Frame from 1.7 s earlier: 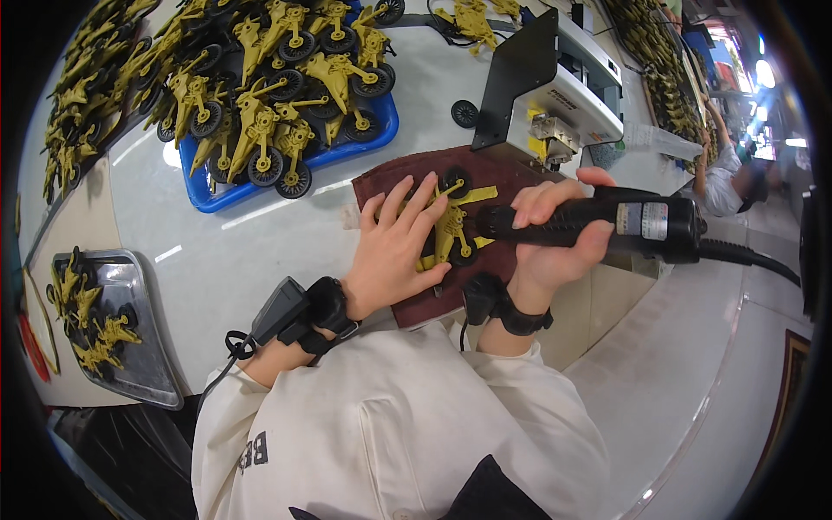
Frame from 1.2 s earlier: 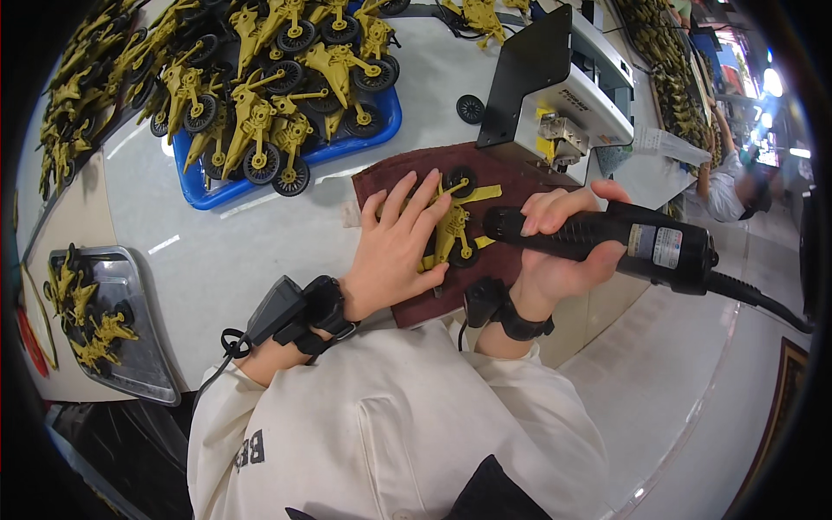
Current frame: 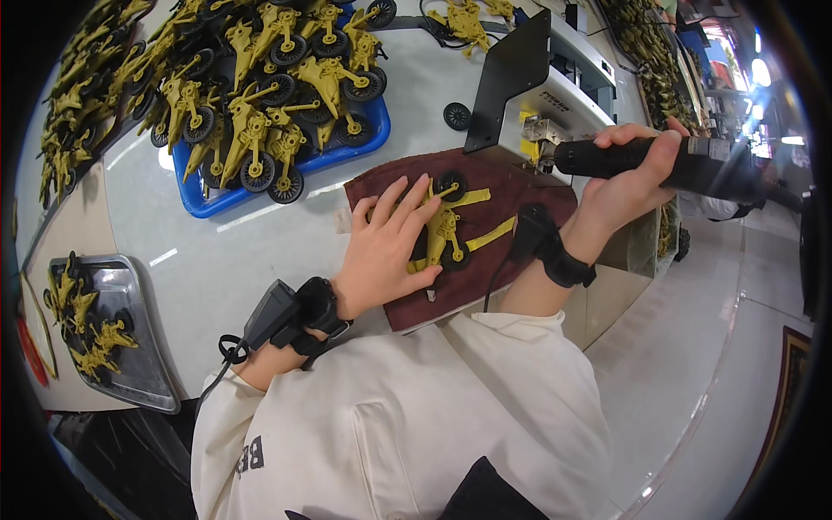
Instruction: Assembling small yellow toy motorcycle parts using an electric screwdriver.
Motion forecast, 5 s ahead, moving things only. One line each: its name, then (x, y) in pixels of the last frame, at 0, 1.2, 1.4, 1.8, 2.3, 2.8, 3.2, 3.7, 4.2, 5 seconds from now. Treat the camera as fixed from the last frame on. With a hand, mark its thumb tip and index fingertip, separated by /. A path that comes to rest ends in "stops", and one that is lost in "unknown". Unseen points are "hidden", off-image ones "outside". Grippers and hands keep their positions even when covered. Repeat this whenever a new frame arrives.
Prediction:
black electric screwdriver: (657, 162) (549, 200) (555, 214) (668, 175) (601, 208) (572, 159) (571, 159) (679, 204) (609, 288) (572, 270)
right hand: (671, 132)/(672, 117) (527, 220)/(517, 144) (532, 241)/(522, 159) (702, 153)/(694, 128) (636, 210)/(604, 137) (550, 135)/(561, 113) (536, 137)/(549, 117) (714, 189)/(704, 153) (623, 323)/(614, 227) (555, 273)/(559, 222)

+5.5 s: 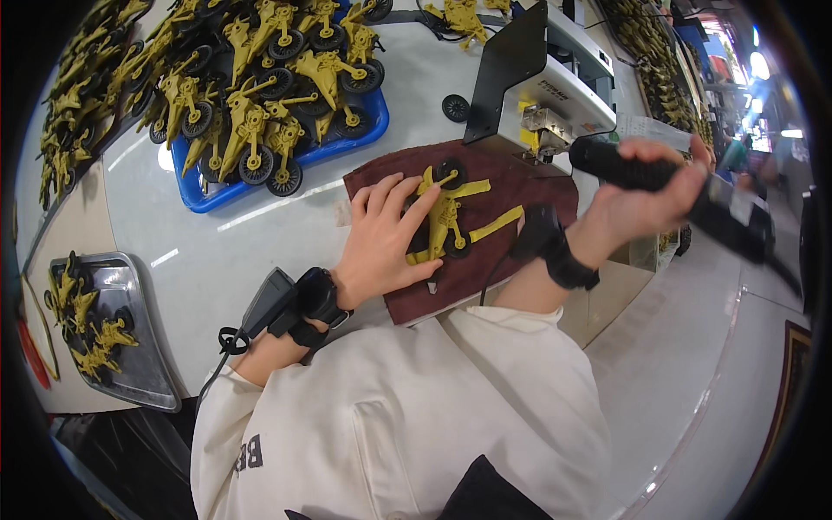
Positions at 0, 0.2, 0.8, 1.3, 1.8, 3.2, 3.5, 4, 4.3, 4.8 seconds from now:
black electric screwdriver: (670, 192) (654, 160) (566, 283) (552, 278) (576, 227) (635, 182) (666, 178) (600, 225) (600, 233) (572, 181)
yellow toy motorcycle: (442, 213) (442, 214) (442, 216) (441, 208) (100, 318) (94, 297) stops
yellow toy motorcycle: (182, 95) (182, 95) (182, 95) (182, 95) (182, 95) (441, 221) (443, 218) stops
right hand: (698, 167)/(696, 134) (671, 129)/(659, 101) (530, 302)/(535, 214) (520, 286)/(520, 224) (599, 203)/(605, 184) (598, 157)/(634, 138) (651, 141)/(687, 144) (562, 201)/(606, 169) (562, 211)/(611, 169) (520, 168)/(555, 136)

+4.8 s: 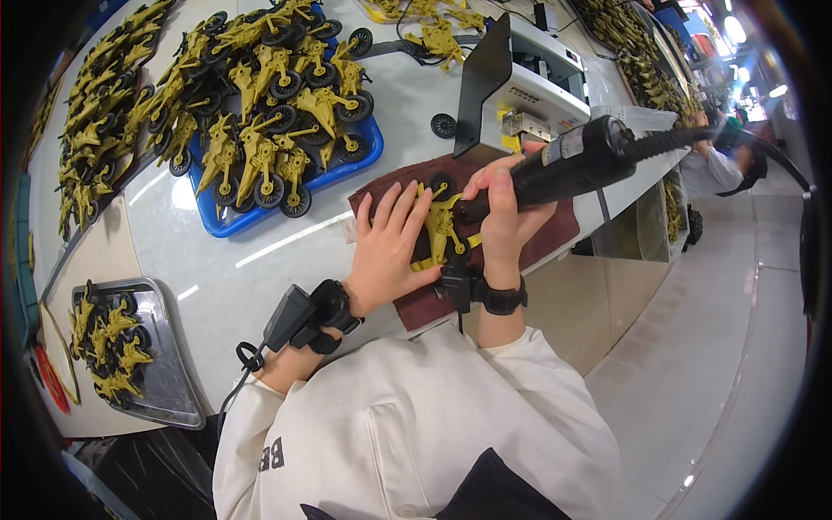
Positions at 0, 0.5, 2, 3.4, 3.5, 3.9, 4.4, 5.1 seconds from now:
black electric screwdriver: (549, 173) (604, 212) (541, 190) (534, 134) (535, 142) (628, 137) (616, 228) (581, 262)
right hand: (498, 168)/(528, 136) (573, 182)/(597, 162) (468, 186)/(512, 142) (484, 133)/(515, 106) (490, 139)/(522, 110) (608, 110)/(636, 104) (606, 203)/(637, 167) (552, 260)/(584, 201)

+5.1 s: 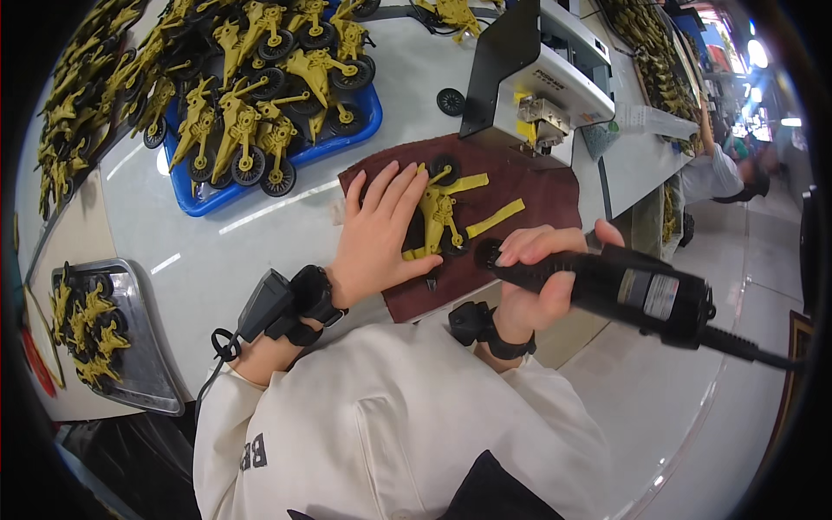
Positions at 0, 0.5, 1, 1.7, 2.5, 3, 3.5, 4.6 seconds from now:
black electric screwdriver: (598, 282) (585, 270) (577, 255) (649, 117) (559, 289) (596, 278) (585, 201) (616, 240)
yellow toy motorcycle: (437, 211) (436, 211) (437, 211) (438, 212) (443, 213) (440, 211) (84, 328) (100, 307)
right hand: (569, 278)/(607, 212) (557, 258)/(592, 210) (540, 241)/(571, 198) (631, 89)/(661, 90) (477, 273)/(548, 217) (555, 253)/(600, 207) (581, 179)/(607, 157) (624, 219)/(647, 199)

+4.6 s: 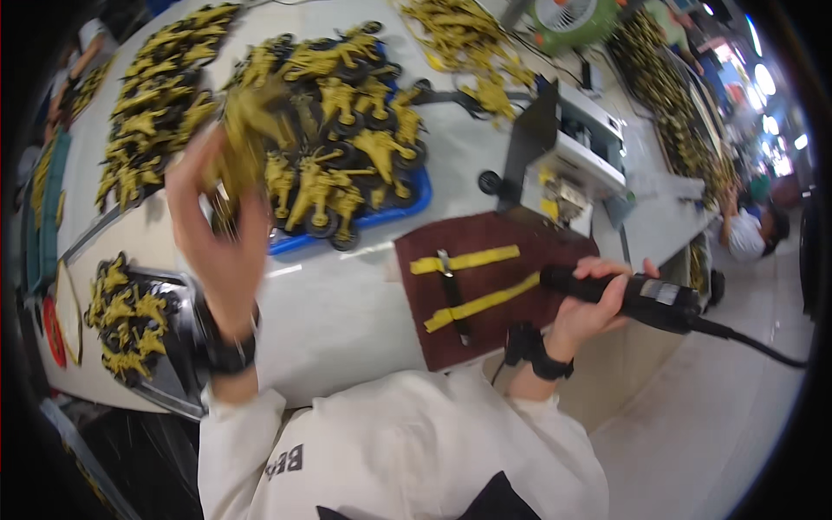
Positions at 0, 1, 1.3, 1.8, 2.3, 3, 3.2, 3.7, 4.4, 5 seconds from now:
black electric screwdriver: (621, 294) (633, 296) (613, 281) (592, 266) (570, 243) (662, 258) (657, 202) (603, 252) (575, 212) (675, 226)
yellow toy motorcycle: (244, 136) (472, 272) (476, 273) (470, 275) stops
left hand: (272, 189)/(245, 139) (452, 334)/(464, 283) (460, 311)/(460, 243) (462, 319)/(461, 248) (464, 319)/(460, 245) (466, 318)/(467, 243) stops
right hand: (625, 273)/(650, 254) (646, 291)/(663, 239) (615, 278)/(638, 219) (585, 262)/(608, 197) (538, 238)/(564, 186) (683, 237)/(690, 200) (658, 171)/(674, 157) (602, 240)/(613, 190) (546, 196)/(558, 169) (687, 198)/(698, 175)

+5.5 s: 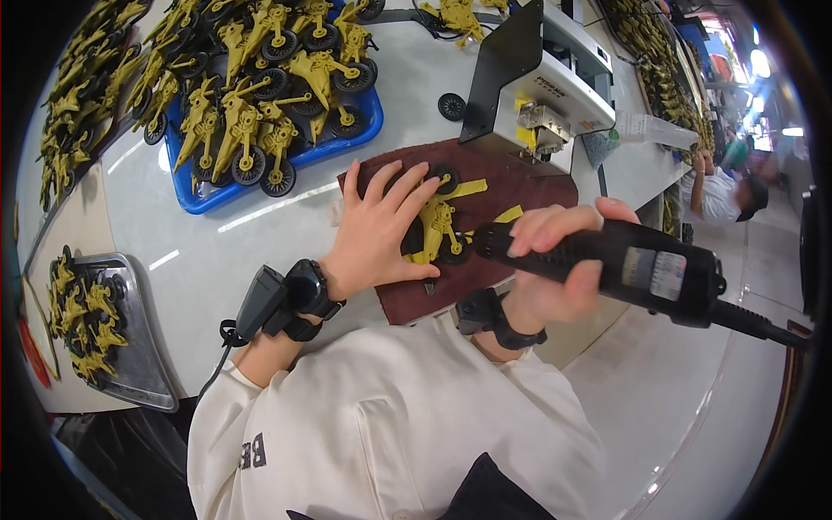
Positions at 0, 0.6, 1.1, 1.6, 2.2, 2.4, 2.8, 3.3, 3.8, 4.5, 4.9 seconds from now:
black electric screwdriver: (601, 261) (576, 220) (575, 218) (620, 238) (605, 288) (586, 290) (583, 287) (573, 271) (677, 213) (565, 309) (534, 296)
right hand: (603, 269)/(610, 185) (570, 211)/(581, 157) (561, 205)/(570, 159) (633, 227)/(643, 177) (615, 295)/(625, 221) (581, 304)/(600, 230) (578, 292)/(598, 228) (560, 274)/(571, 215) (698, 184)/(702, 152) (546, 340)/(566, 232) (477, 318)/(513, 234)

